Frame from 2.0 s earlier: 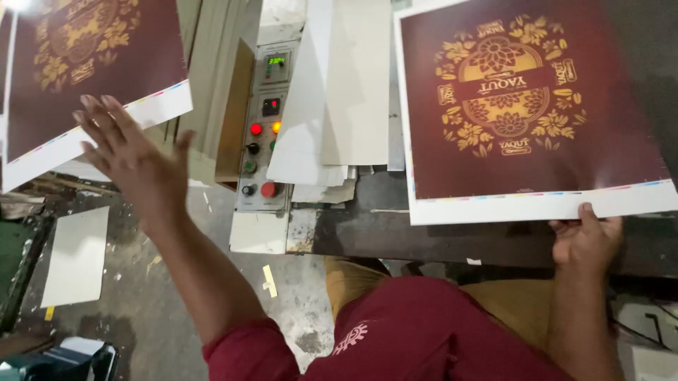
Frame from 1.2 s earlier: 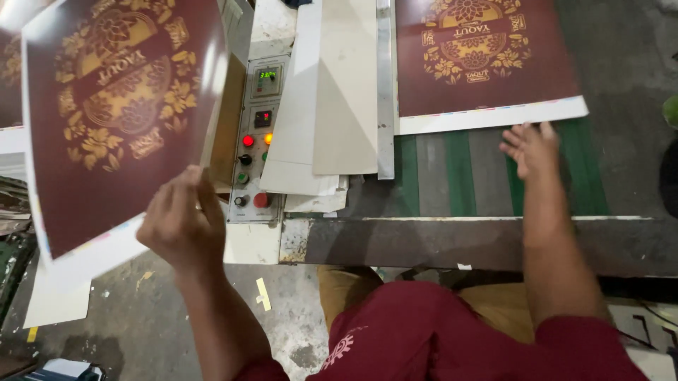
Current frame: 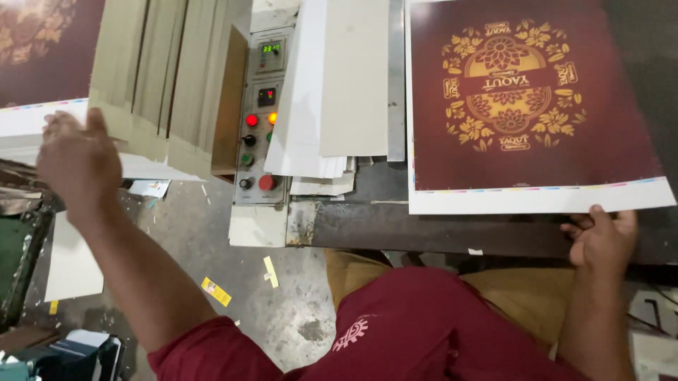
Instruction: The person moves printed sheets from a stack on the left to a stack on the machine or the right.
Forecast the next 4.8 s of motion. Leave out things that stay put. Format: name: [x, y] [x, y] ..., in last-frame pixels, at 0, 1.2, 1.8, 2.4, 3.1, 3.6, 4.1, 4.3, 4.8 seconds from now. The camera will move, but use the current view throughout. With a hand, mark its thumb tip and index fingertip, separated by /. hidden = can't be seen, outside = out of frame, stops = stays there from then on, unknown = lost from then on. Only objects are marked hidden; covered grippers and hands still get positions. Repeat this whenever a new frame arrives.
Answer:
maroon and gold printed sheet: [514, 90] [543, 27] [543, 27] hidden hidden hidden hidden hidden hidden
maroon and gold printed sheet: [37, 48] [193, 117] [442, 110] [530, 106] [491, 25] [491, 25] [491, 25] hidden hidden
maroon and gold printed sheet: hidden [52, 47] [52, 47] [52, 47] [46, 58] [240, 111] [434, 111] [479, 108] [505, 91]
maroon and gold printed sheet: hidden hidden hidden hidden hidden [8, 76] [8, 76] [8, 76] [42, 47]
left hand: [91, 122]/[57, 118] [364, 137]/[357, 154] [185, 112]/[172, 89] [84, 121]/[76, 139] [82, 89]/[92, 94] [425, 164]/[407, 169] [130, 82]/[71, 73] [91, 96]/[70, 125] [64, 114]/[71, 130]
right hand: [594, 206]/[604, 191] [403, 202]/[399, 173] [515, 190]/[522, 180] [589, 196]/[604, 184] [516, 159]/[525, 147] [392, 195]/[389, 180] [532, 200]/[542, 185] [571, 211]/[583, 195] [574, 181]/[588, 168]

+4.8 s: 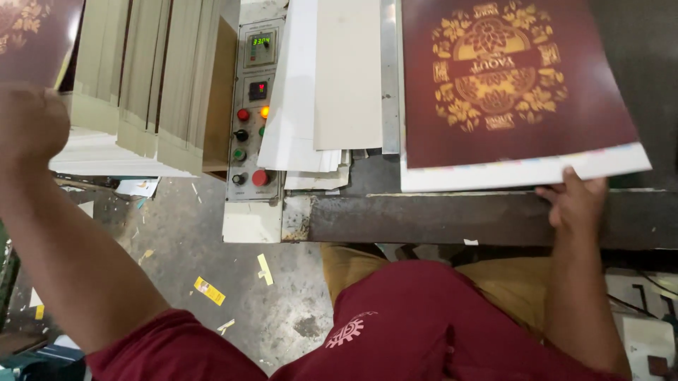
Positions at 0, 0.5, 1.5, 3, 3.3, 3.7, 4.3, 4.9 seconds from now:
maroon and gold printed sheet: [503, 74] [491, 15] [491, 15] hidden hidden hidden hidden hidden
maroon and gold printed sheet: [30, 34] [9, 33] [277, 56] outside outside outside hidden hidden
maroon and gold printed sheet: hidden hidden [72, 37] [163, 71] [313, 71] [456, 90] [525, 74] outside
left hand: [52, 107]/[60, 124] [27, 112]/[14, 114] [387, 107]/[380, 118] [304, 160]/[302, 161] [424, 183]/[417, 168] [134, 100]/[97, 87] [72, 114]/[56, 119] [19, 91]/[41, 104]
right hand: [567, 167]/[580, 155] [532, 118]/[544, 106] [365, 187]/[373, 130] [462, 131]/[465, 115] [421, 157]/[408, 165] [541, 186]/[552, 174] [600, 177]/[615, 161] [563, 113]/[579, 108]

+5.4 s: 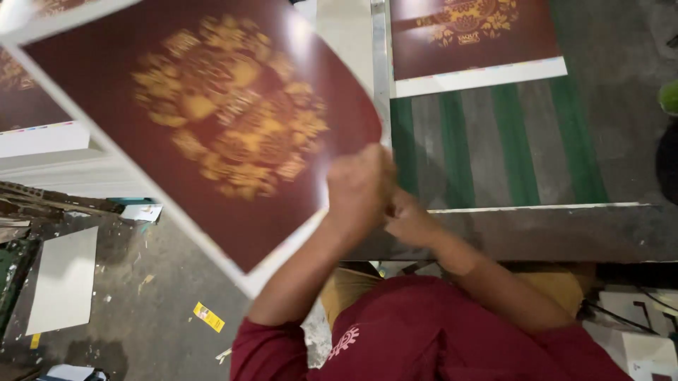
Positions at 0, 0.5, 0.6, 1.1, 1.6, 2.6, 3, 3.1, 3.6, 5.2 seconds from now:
maroon and gold printed sheet: [228, 114] [426, 114] [459, 110] [498, 94] [480, 44] [505, 19] hidden hidden hidden hidden
maroon and gold printed sheet: [23, 90] [23, 90] [23, 90] [27, 63] outside [391, 98] [490, 109] [499, 108] [482, 59] hidden
maroon and gold printed sheet: hidden hidden hidden hidden hidden [35, 59] [35, 59] [35, 59] [29, 65] [469, 107]
left hand: [385, 155]/[373, 165] [138, 124]/[131, 104] [101, 115]/[45, 102] [73, 115]/[50, 144] [52, 104]/[48, 120] [213, 109]/[221, 105] [64, 125]/[47, 145] [68, 127]/[47, 144] [59, 123]/[53, 139] [71, 114]/[54, 139]
right hand: [377, 210]/[372, 187] [505, 195]/[513, 188] [532, 198]/[540, 190] [566, 179]/[578, 167] [531, 112]/[531, 107] [471, 176]/[472, 171] [567, 200]/[578, 185] [573, 199]/[585, 184] [540, 128]/[546, 121] [553, 192]/[564, 177]

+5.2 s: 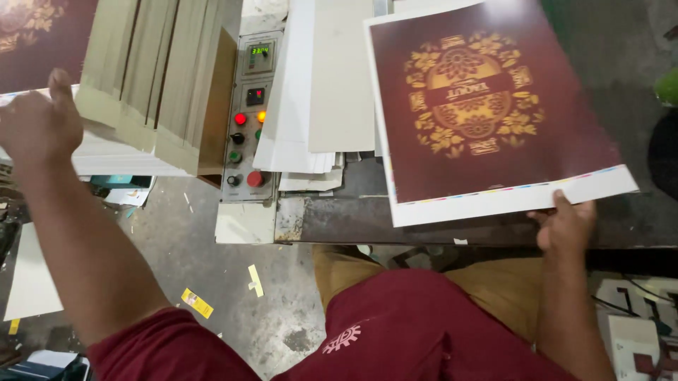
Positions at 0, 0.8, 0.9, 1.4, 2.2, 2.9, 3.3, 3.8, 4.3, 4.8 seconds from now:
maroon and gold printed sheet: [477, 101] [490, 39] [485, 28] [475, 8] hidden hidden hidden hidden hidden hidden
maroon and gold printed sheet: [37, 37] [19, 22] [15, 25] [157, 57] [495, 76] [503, 23] outside outside outside hidden
maroon and gold printed sheet: hidden hidden hidden outside outside outside outside outside outside [230, 0]
left hand: [63, 91]/[44, 117] [33, 87]/[35, 101] [33, 87]/[33, 102] [298, 88]/[294, 99] [308, 125]/[298, 114] [231, 78]/[222, 79] [81, 71]/[79, 79] [63, 93]/[48, 97] [26, 89]/[17, 95] [363, 108]/[352, 115]
right hand: [555, 190]/[567, 175] [546, 105]/[551, 98] [539, 96]/[539, 91] [400, 162]/[395, 142] [560, 197]/[567, 191] [545, 109]/[562, 98] [517, 132]/[542, 118] [487, 167]/[495, 149] [450, 171]/[448, 159] [335, 164]/[334, 128]

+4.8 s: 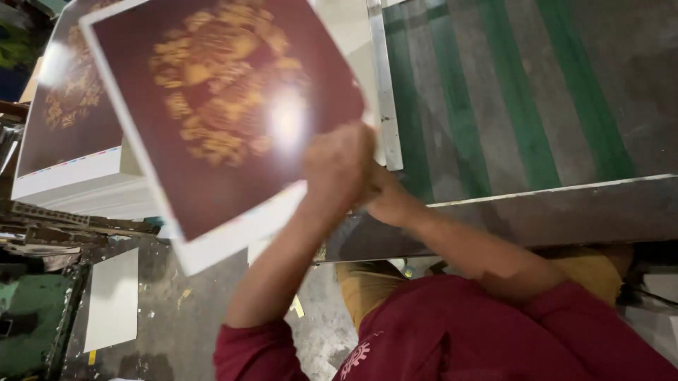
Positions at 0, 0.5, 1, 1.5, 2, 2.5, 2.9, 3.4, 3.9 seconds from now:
maroon and gold printed sheet: [228, 93] [477, 56] [459, 10] outside outside outside hidden hidden hidden
maroon and gold printed sheet: [64, 90] [64, 90] [55, 85] [61, 77] [291, 54] [472, 63] [458, 37] outside outside
maroon and gold printed sheet: hidden hidden hidden hidden [59, 92] [59, 92] [59, 92] [38, 112] [288, 93]
left hand: [367, 140]/[357, 147] [113, 140]/[104, 151] [95, 184]/[81, 187] [71, 170]/[69, 177] [407, 143]/[390, 136] [112, 179]/[70, 188] [100, 192]/[88, 196] [74, 168]/[81, 185] [398, 151]/[375, 153]
right hand: [350, 191]/[345, 158] [563, 148]/[579, 130] [534, 61]/[541, 51] [466, 86]/[478, 74] [391, 179]/[391, 168] [557, 140]/[564, 128] [529, 98]/[537, 86] [472, 113]/[478, 99] [385, 188]/[385, 167]

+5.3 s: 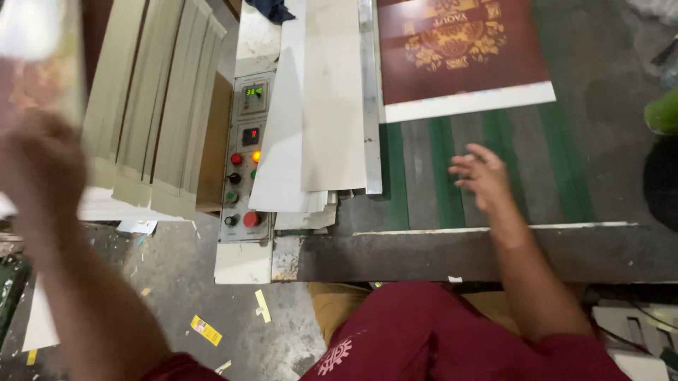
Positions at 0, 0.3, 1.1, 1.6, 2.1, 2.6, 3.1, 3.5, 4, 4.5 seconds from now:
maroon and gold printed sheet: [37, 74] [206, 104] [457, 105] [466, 81] [370, 34] [370, 34] [370, 34] [370, 34] hidden hidden
maroon and gold printed sheet: hidden [25, 101] [25, 101] [37, 74] [1, 92] [228, 122] [432, 105] [480, 107] [469, 67] [444, 15]
maroon and gold printed sheet: hidden hidden hidden hidden hidden outside outside outside [27, 74] [10, 70]
left hand: [51, 139]/[57, 149] [343, 161]/[335, 165] [79, 157]/[47, 180] [45, 161]/[47, 168] [55, 148]/[55, 157] [379, 174]/[374, 171] [97, 132]/[28, 127] [92, 142]/[64, 153] [56, 151]/[51, 164] [43, 150]/[50, 160]
right hand: [467, 157]/[471, 146] [366, 216]/[357, 186] [554, 201]/[565, 189] [533, 163]/[543, 149] [499, 153]/[511, 143] [378, 193]/[374, 184] [538, 190]/[539, 182] [575, 201]/[581, 188] [541, 136]/[552, 123] [497, 123]/[510, 114]

